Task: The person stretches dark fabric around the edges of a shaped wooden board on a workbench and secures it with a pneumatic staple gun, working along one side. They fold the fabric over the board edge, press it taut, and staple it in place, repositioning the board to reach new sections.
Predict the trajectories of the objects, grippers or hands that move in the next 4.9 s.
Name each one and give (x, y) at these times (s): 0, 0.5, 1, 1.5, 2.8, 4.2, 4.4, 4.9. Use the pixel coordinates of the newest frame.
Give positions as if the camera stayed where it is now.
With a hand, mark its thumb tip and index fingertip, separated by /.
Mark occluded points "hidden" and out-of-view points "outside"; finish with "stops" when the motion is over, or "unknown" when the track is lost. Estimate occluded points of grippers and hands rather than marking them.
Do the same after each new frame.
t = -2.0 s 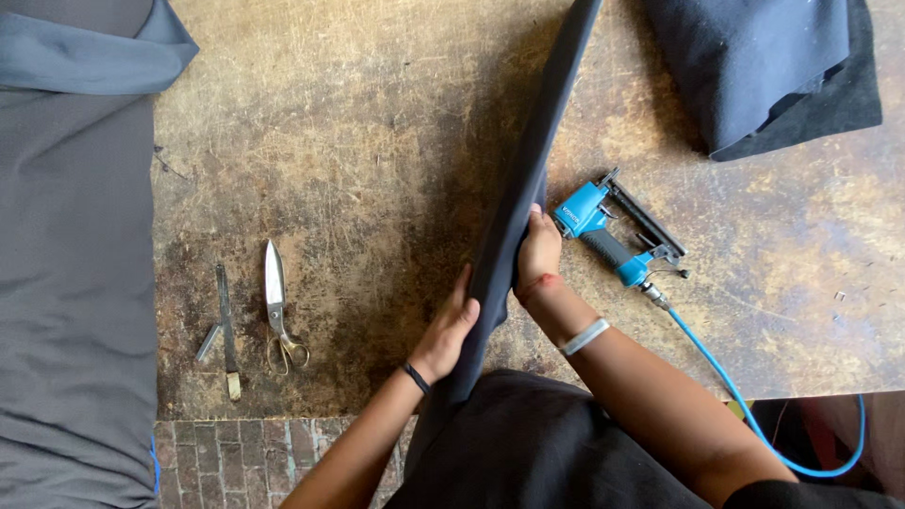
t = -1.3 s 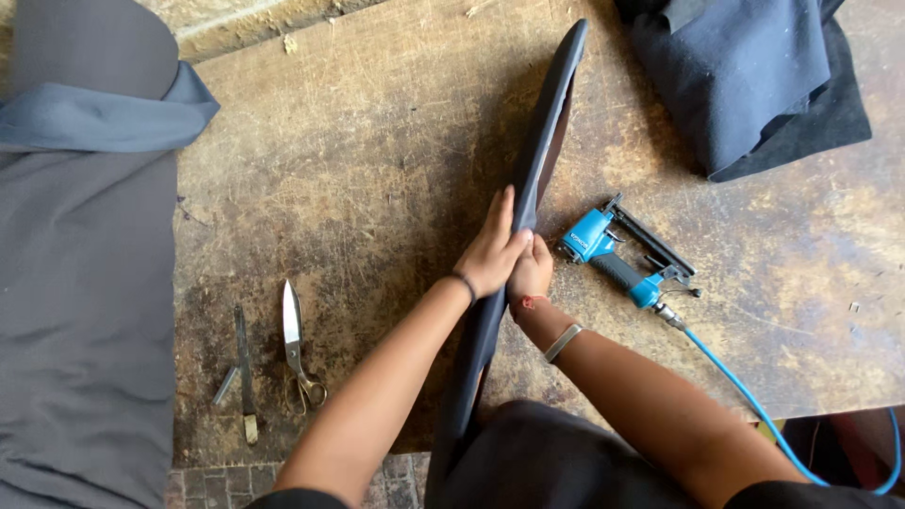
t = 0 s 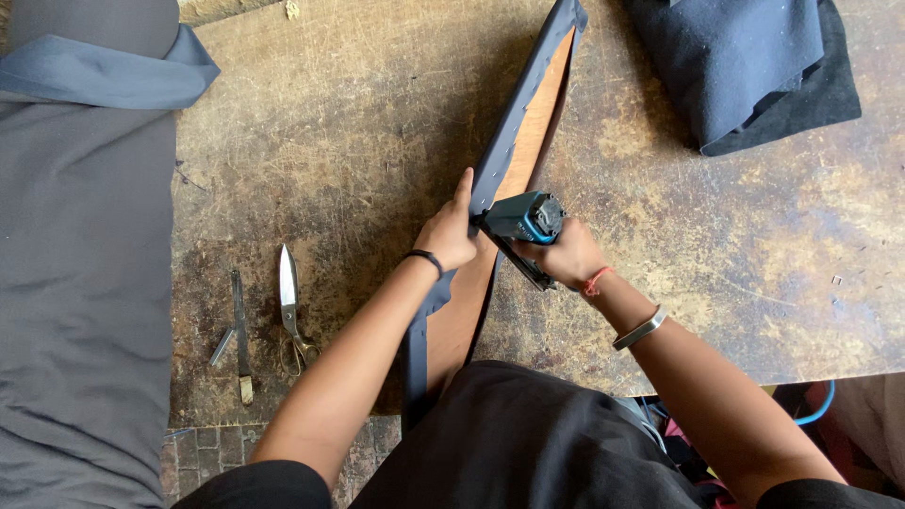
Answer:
wooden board covered in dark fabric: (481, 243) (474, 242) (470, 261) (471, 254) (431, 237) stops
blue pneumatic staple gun: (526, 232) (502, 275) (487, 310) (479, 311) (342, 311) (454, 339) (486, 327) (325, 369)
strip of metal staples: (222, 346) (222, 346) (222, 346) (222, 346) hidden (439, 292) hidden hidden
left hand: (467, 239)/(463, 170) (450, 286)/(438, 228) (451, 326)/(429, 249) (438, 315)/(417, 267) (223, 323)/(200, 310) (452, 314)/(434, 281) (447, 344)/(450, 317) (361, 309)/(382, 316)
right hand: (521, 249)/(535, 243) (502, 292)/(521, 297) (490, 323)/(507, 313) (490, 318)/(503, 307) (392, 265)/(390, 266) (498, 258)/(471, 263) (527, 240)/(498, 247) (384, 295)/(377, 294)

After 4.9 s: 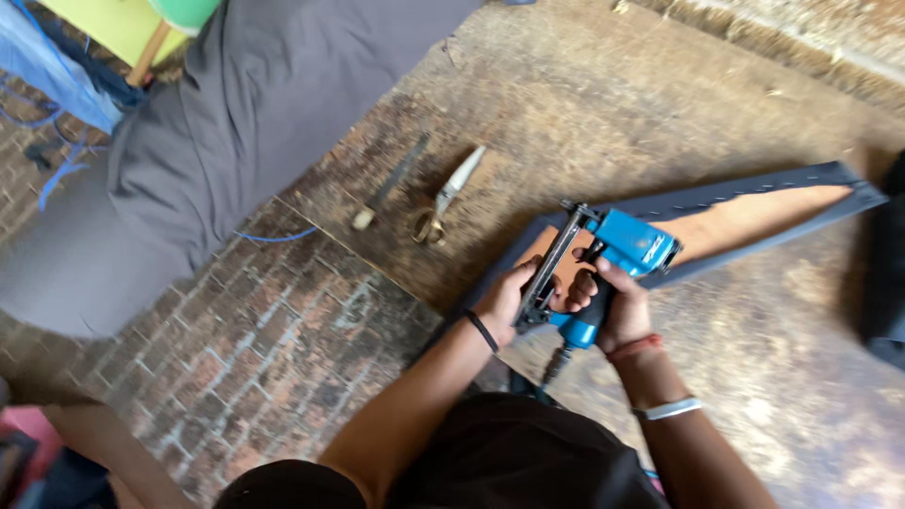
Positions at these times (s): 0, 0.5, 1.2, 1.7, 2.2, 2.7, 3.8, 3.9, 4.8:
wooden board covered in dark fabric: (622, 243) (622, 243) (609, 263) (598, 256) (590, 273) (591, 285) (628, 275) (642, 269) (629, 271)
blue pneumatic staple gun: (600, 266) (582, 216) (606, 214) (637, 222) (626, 258) (626, 258) (648, 276) (610, 323) (506, 349)
left hand: (533, 258)/(547, 275) (488, 299)/(490, 295) (501, 313)/(491, 299) (482, 330)/(463, 321) (473, 366)/(491, 372) (489, 360)/(513, 371) (533, 353)/(538, 337) (541, 359)/(540, 351) (503, 378)/(515, 345)
right hand: (602, 260)/(582, 256) (596, 252)/(602, 259) (610, 243)/(619, 255) (625, 254)/(643, 215) (501, 326)/(501, 334) (502, 355)/(520, 374) (629, 295)/(655, 280) (602, 332)/(618, 336) (518, 364)/(538, 379)

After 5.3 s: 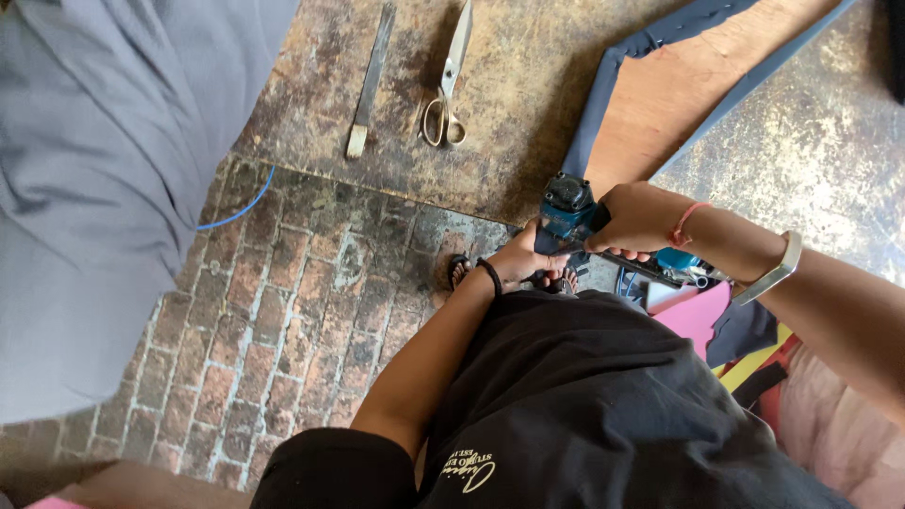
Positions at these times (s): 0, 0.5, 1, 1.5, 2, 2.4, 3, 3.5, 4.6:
wooden board covered in dark fabric: (679, 88) (667, 87) (692, 94) (753, 144) (730, 148) (750, 140) (725, 137) (736, 94) (718, 100)
blue pneumatic staple gun: (590, 223) (714, 63) (765, 163) (809, 199) (809, 199) (809, 199) (809, 199) (785, 194) (694, 204)
left hand: (563, 261)/(555, 221) (564, 196)/(558, 185) (585, 184)/(565, 153) (668, 240)/(660, 174) (658, 235)/(649, 178) (714, 210)/(728, 144) (668, 209)/(681, 158) (639, 181)/(648, 116) (618, 213)/(608, 160)
right hand: (587, 245)/(617, 252) (686, 103)/(703, 46) (734, 188)/(756, 150) (727, 213)/(700, 199) (702, 204)/(683, 204) (715, 199)/(697, 194) (702, 173)/(682, 178) (725, 211)/(779, 186) (671, 229)/(697, 248)

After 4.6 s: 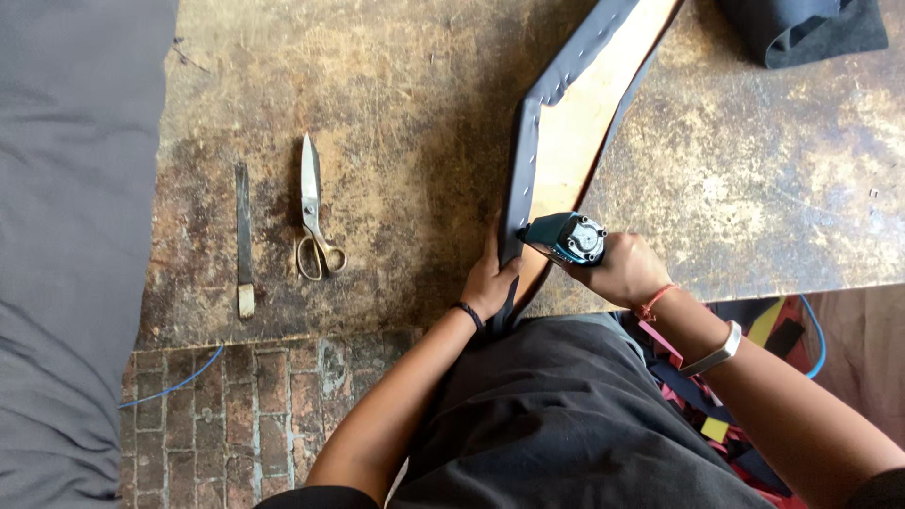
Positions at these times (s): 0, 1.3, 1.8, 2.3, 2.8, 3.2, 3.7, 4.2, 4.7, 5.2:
wooden board covered in dark fabric: (566, 127) (573, 99) outside outside (599, 137) (596, 200) (614, 141) (560, 140) (520, 206) (512, 223)
blue pneumatic staple gun: (568, 243) (727, 226) stops
left hand: (521, 259)/(493, 213) (469, 287)/(460, 226) (346, 237)/(311, 216) (489, 179)/(502, 154) (547, 208)/(574, 131) (537, 284)/(546, 203) (683, 63)/(673, 52) (645, 57)/(645, 26) (585, 105)/(597, 97) (582, 144)/(579, 113)
right hand: (567, 266)/(605, 272) (650, 88)/(643, 22) (550, 23)/outside outside (576, 203)/(545, 197) (645, 204)/(620, 205) (734, 66)/(699, 75) (648, 84)/(618, 91) (608, 127)/(581, 134) (596, 141)/(576, 142)

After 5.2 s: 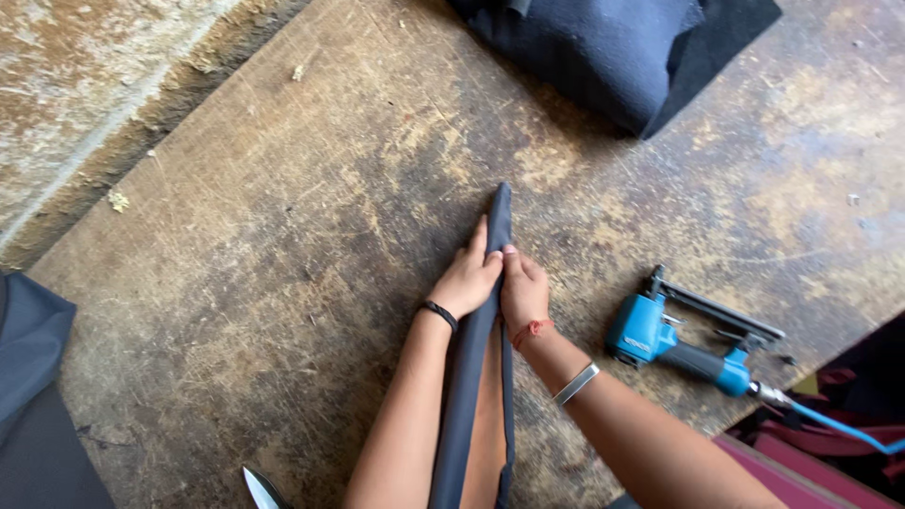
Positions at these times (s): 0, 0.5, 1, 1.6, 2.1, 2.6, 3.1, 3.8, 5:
wooden board covered in dark fabric: (477, 389) (479, 407) (478, 404) (473, 405) (501, 343) (451, 351) (446, 362) (447, 383) (445, 394)
blue pneumatic staple gun: (684, 335) (684, 331) (571, 244) (587, 264) (631, 286) (631, 286) (631, 286) (624, 285) (526, 279)
left hand: (497, 257)/(477, 215) (500, 278)/(484, 212) (501, 282)/(482, 213) (503, 291)/(483, 214) (548, 190)/(496, 114) (425, 301)/(422, 224) (454, 258)/(433, 218) (452, 291)/(425, 229) (456, 307)/(425, 228)
right hand: (509, 247)/(490, 257) (648, 362)/(673, 304) (550, 254)/(570, 268) (570, 291)/(596, 280) (517, 264)/(508, 282) (485, 265)/(462, 272) (465, 234)/(449, 249) (598, 326)/(617, 250) (523, 308)/(534, 278)

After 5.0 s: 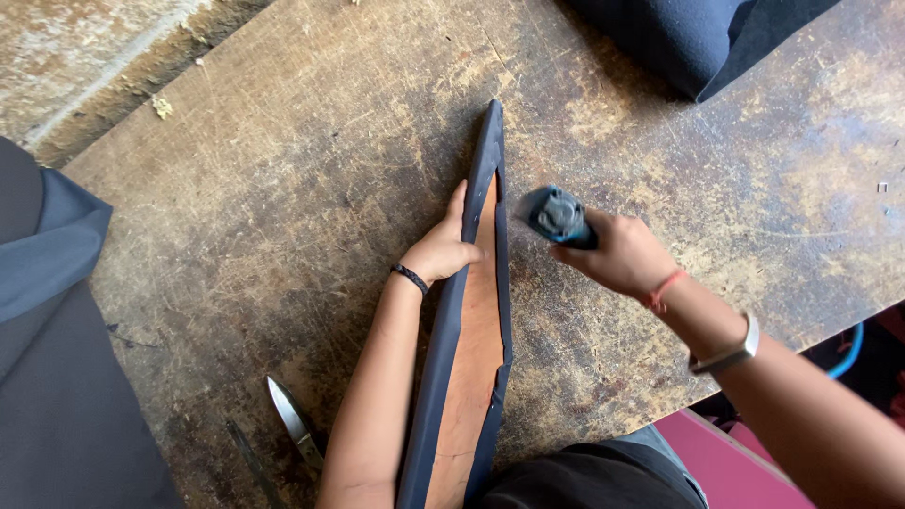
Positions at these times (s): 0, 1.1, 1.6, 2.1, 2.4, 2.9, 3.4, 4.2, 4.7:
wooden board covered in dark fabric: (467, 332) (455, 347) (458, 350) (459, 344) (457, 344) (458, 345) (462, 331) (501, 319) (502, 313)
blue pneumatic staple gun: (566, 226) (606, 246) (600, 234) (532, 218) (528, 250) (589, 238) (662, 284) stops
left hand: (486, 252)/(466, 172) (452, 270)/(443, 227) (466, 269)/(443, 207) (465, 279)/(446, 204) (464, 282)/(444, 210) (467, 289)/(441, 212) (482, 227)/(460, 167) (537, 204)/(507, 131) (532, 202)/(501, 129)
right hand: (556, 256)/(568, 231) (451, 374)/(469, 279) (587, 263)/(596, 201) (522, 229)/(540, 227) (519, 264)/(548, 257) (575, 253)/(595, 224) (487, 311)/(480, 318) (521, 267)/(526, 276) (526, 286)/(536, 283)

